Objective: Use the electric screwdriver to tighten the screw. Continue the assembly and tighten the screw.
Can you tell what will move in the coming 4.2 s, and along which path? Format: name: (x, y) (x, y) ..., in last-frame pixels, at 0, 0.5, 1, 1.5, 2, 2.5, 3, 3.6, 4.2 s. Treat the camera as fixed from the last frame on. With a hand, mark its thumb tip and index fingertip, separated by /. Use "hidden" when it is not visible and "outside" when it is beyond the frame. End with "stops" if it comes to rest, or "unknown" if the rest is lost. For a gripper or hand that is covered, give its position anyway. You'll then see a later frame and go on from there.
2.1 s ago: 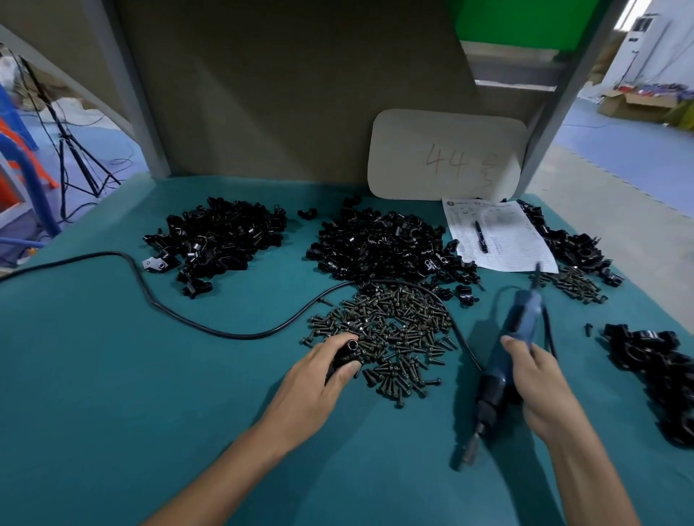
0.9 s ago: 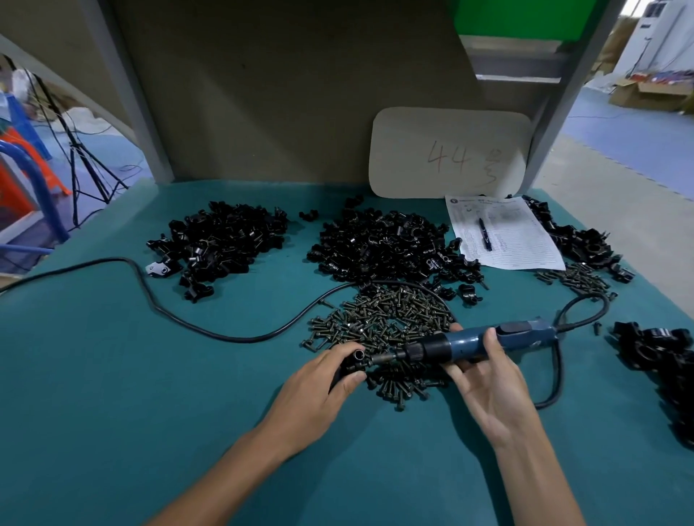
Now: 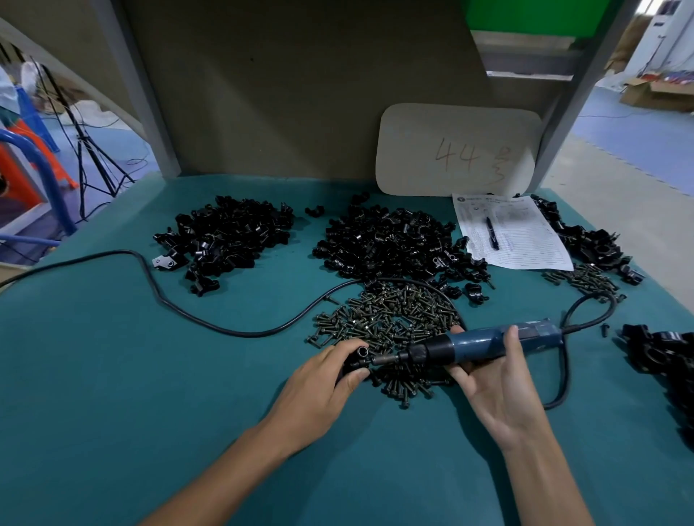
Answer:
blue electric screwdriver: (470, 346) (469, 347) (468, 347) (466, 347) (468, 343) (527, 339) (508, 358) stops
black plastic clamp assembly: (354, 361) (354, 362) (355, 362) (355, 363) (350, 362) (342, 356) (323, 347) (329, 352) (346, 364)
small dark metal screw: hidden hidden hidden hidden hidden hidden hidden (415, 362) (366, 352)
left hand: (366, 367)/(367, 346) (366, 369)/(368, 346) (365, 370)/(368, 346) (366, 371)/(369, 348) (365, 369)/(363, 344) (345, 345)/(349, 328) (354, 349)/(327, 323) (343, 351)/(351, 339) (356, 371)/(368, 350)
right hand: (512, 325)/(476, 316) (505, 326)/(468, 320) (503, 327)/(467, 321) (502, 327)/(463, 322) (514, 328)/(476, 317) (514, 305)/(534, 311) (430, 357)/(430, 346) (418, 359)/(424, 363) (369, 357)/(370, 352)

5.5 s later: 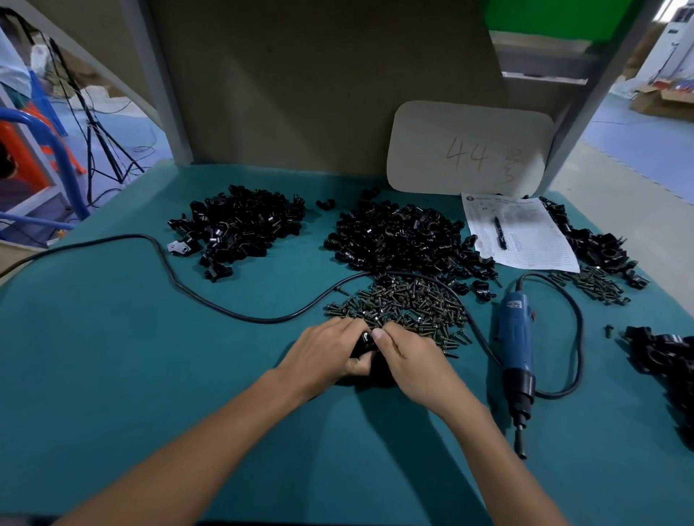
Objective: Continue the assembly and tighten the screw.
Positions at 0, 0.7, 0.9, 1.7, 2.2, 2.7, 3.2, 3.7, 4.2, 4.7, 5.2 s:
blue electric screwdriver: (516, 356) (528, 349) (518, 328) (477, 319) (483, 317) (478, 322) (478, 328) (479, 328) (477, 328) stops
small dark metal screw: (372, 337) (373, 340) (374, 341) (381, 343) (380, 345) (380, 353) (378, 351) (378, 351) (377, 351) (375, 351) hidden
left hand: (367, 352)/(358, 339) (373, 348)/(366, 334) (374, 349)/(367, 332) (371, 353)/(366, 335) (373, 353)/(365, 341) (373, 361)/(362, 353) (380, 357)/(366, 337) (386, 358)/(370, 335) stops
right hand: (377, 328)/(388, 355) (511, 336)/(514, 344) (516, 309)/(505, 311) (494, 296)/(469, 298) (498, 303)/(466, 303) (489, 307)/(472, 302) (515, 308)/(480, 305) (512, 307)/(477, 310) (508, 306)/(476, 307) stops

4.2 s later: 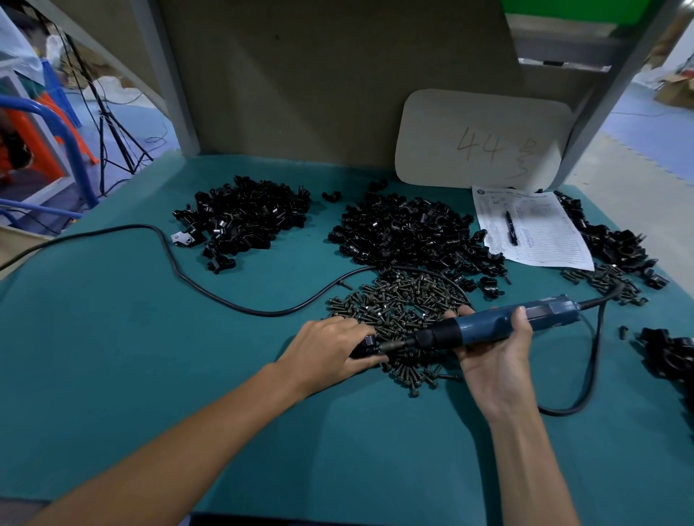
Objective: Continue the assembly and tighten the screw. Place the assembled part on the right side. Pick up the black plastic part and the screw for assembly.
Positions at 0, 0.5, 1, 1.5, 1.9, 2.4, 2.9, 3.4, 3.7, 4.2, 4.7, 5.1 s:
blue electric screwdriver: (483, 325) (480, 325) (479, 325) (479, 324) (479, 324) (533, 330) (510, 341) (517, 349) stops
black plastic clamp assembly: (365, 347) (365, 347) (365, 346) (364, 347) (365, 346) (358, 342) (368, 339) (524, 328) outside (650, 358) (633, 355) (633, 355)
black plastic clamp half: hidden hidden hidden hidden hidden hidden hidden hidden hidden hidden (228, 246) (230, 264)
left hand: (387, 354)/(370, 331) (387, 355)/(370, 330) (387, 355)/(368, 333) (387, 356)/(363, 340) (388, 354)/(360, 344) (384, 345)/(357, 339) (384, 349)/(371, 326) (400, 339)/(388, 294) (345, 319)/(342, 291) (300, 288)/(295, 272) (245, 273)/(240, 251) (237, 276)/(230, 253)
right hand: (517, 304)/(483, 304) (517, 305)/(480, 305) (517, 304)/(481, 303) (522, 307)/(483, 304) (535, 312)/(482, 299) (524, 305)/(536, 310) (479, 314)/(507, 292) (503, 335)/(511, 322) outside (618, 360)/(664, 342) (478, 279)/(467, 271) (498, 287)/(487, 277)

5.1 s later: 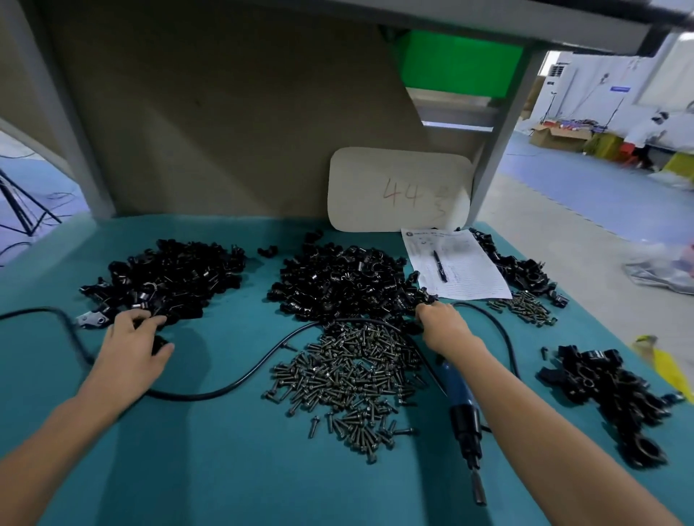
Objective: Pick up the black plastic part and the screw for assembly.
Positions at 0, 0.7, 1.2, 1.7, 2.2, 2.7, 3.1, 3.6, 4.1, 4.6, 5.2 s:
black plastic clamp half: (155, 341) (238, 343) (277, 369) (286, 377) (302, 394) (304, 401) (301, 399) (305, 395) (299, 397) (300, 398) (302, 390)
black plastic part with ring: (419, 319) (368, 343) (350, 386) (344, 368) (326, 383) (321, 384) (315, 386) (328, 379) (319, 379) (318, 380) (315, 375)
left hand: (164, 353)/(155, 327) (236, 313)/(252, 331) (294, 358)/(291, 364) (307, 377)/(298, 365) (319, 398)/(311, 374) (322, 396)/(319, 370) (319, 394)/(315, 371) (320, 394)/(315, 363) (324, 393)/(318, 362) (324, 394)/(322, 362) (319, 389)/(315, 361)
right hand: (436, 326)/(425, 317) (373, 344)/(364, 329) (350, 379)/(344, 364) (350, 375)/(339, 350) (336, 382)/(328, 362) (330, 388)/(320, 382) (325, 382)/(312, 372) (335, 383)/(322, 369) (326, 382)/(318, 371) (324, 384)/(319, 374) (353, 371)/(348, 363)

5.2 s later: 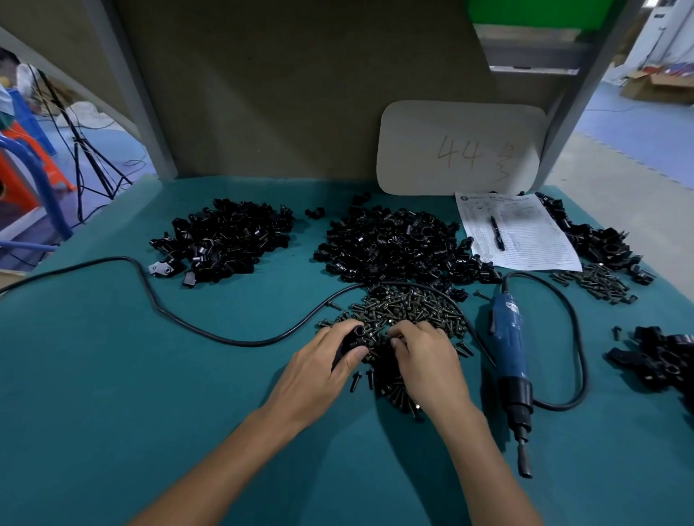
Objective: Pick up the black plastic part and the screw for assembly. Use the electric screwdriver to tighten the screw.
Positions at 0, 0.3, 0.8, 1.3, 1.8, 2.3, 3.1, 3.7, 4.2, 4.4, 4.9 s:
blue electric screwdriver: (511, 361) (511, 361) (511, 361) (511, 361) (511, 361) (511, 361) (511, 360) (472, 328) (480, 327) (477, 329) (472, 332)
small dark metal screw: hidden (396, 329) (379, 330) (372, 346) (373, 346) (372, 347) (372, 345) (372, 349) (375, 346) (375, 348) (373, 351)
left hand: (362, 347)/(359, 320) (363, 348)/(360, 322) (365, 348)/(365, 325) (367, 351)/(368, 330) stops
right hand: (397, 333)/(392, 325) (404, 324)/(398, 324) (387, 324)/(378, 333) (374, 339)/(369, 337) (375, 340)/(370, 345) (375, 344)/(372, 346) (487, 336)/(532, 328) (499, 314)/(475, 317) (518, 316)/(483, 316) (514, 316)/(480, 316) (509, 313)/(478, 316)

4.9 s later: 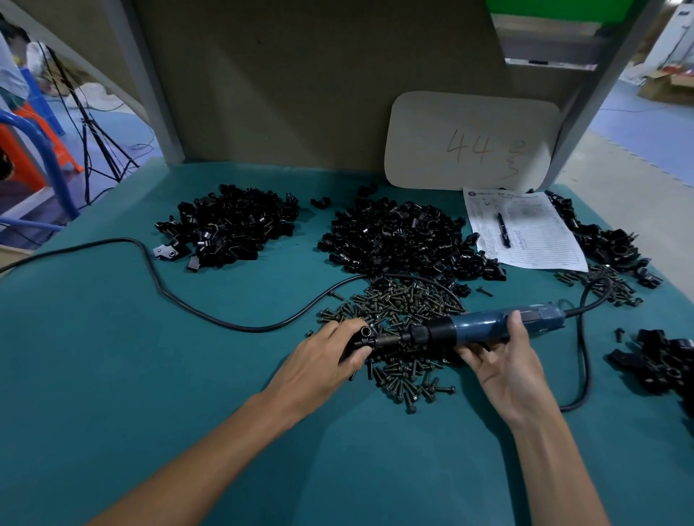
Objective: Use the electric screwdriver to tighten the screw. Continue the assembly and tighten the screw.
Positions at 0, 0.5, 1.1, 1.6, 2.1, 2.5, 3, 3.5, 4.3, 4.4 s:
blue electric screwdriver: (473, 328) (472, 329) (472, 329) (470, 330) (470, 330) (479, 324) (483, 331) (487, 341) (506, 350) (487, 346)
black plastic clamp half: (355, 343) (355, 344) (356, 345) (356, 346) (358, 346) (355, 343) (359, 345) (361, 348) (324, 325) (325, 324)
black plastic part with ring: (365, 333) (367, 334) (368, 335) (368, 336) (370, 337) (365, 334) (368, 339) (368, 344) (335, 316) (337, 316)
left hand: (367, 345)/(366, 325) (367, 346)/(367, 325) (369, 348)/(368, 325) (370, 350)/(369, 327) (369, 349)/(370, 327) (371, 346)/(363, 328) (375, 351)/(365, 334) (376, 352)/(364, 335) (356, 332)/(335, 300) (354, 327)/(339, 300)
right hand: (511, 310)/(480, 312) (506, 312)/(476, 317) (506, 313)/(475, 316) (506, 314)/(474, 317) (506, 314)/(473, 317) (519, 311)/(485, 306) (529, 316)/(491, 310) (554, 319)/(490, 316) (492, 330)/(536, 304) (453, 326)/(467, 302)

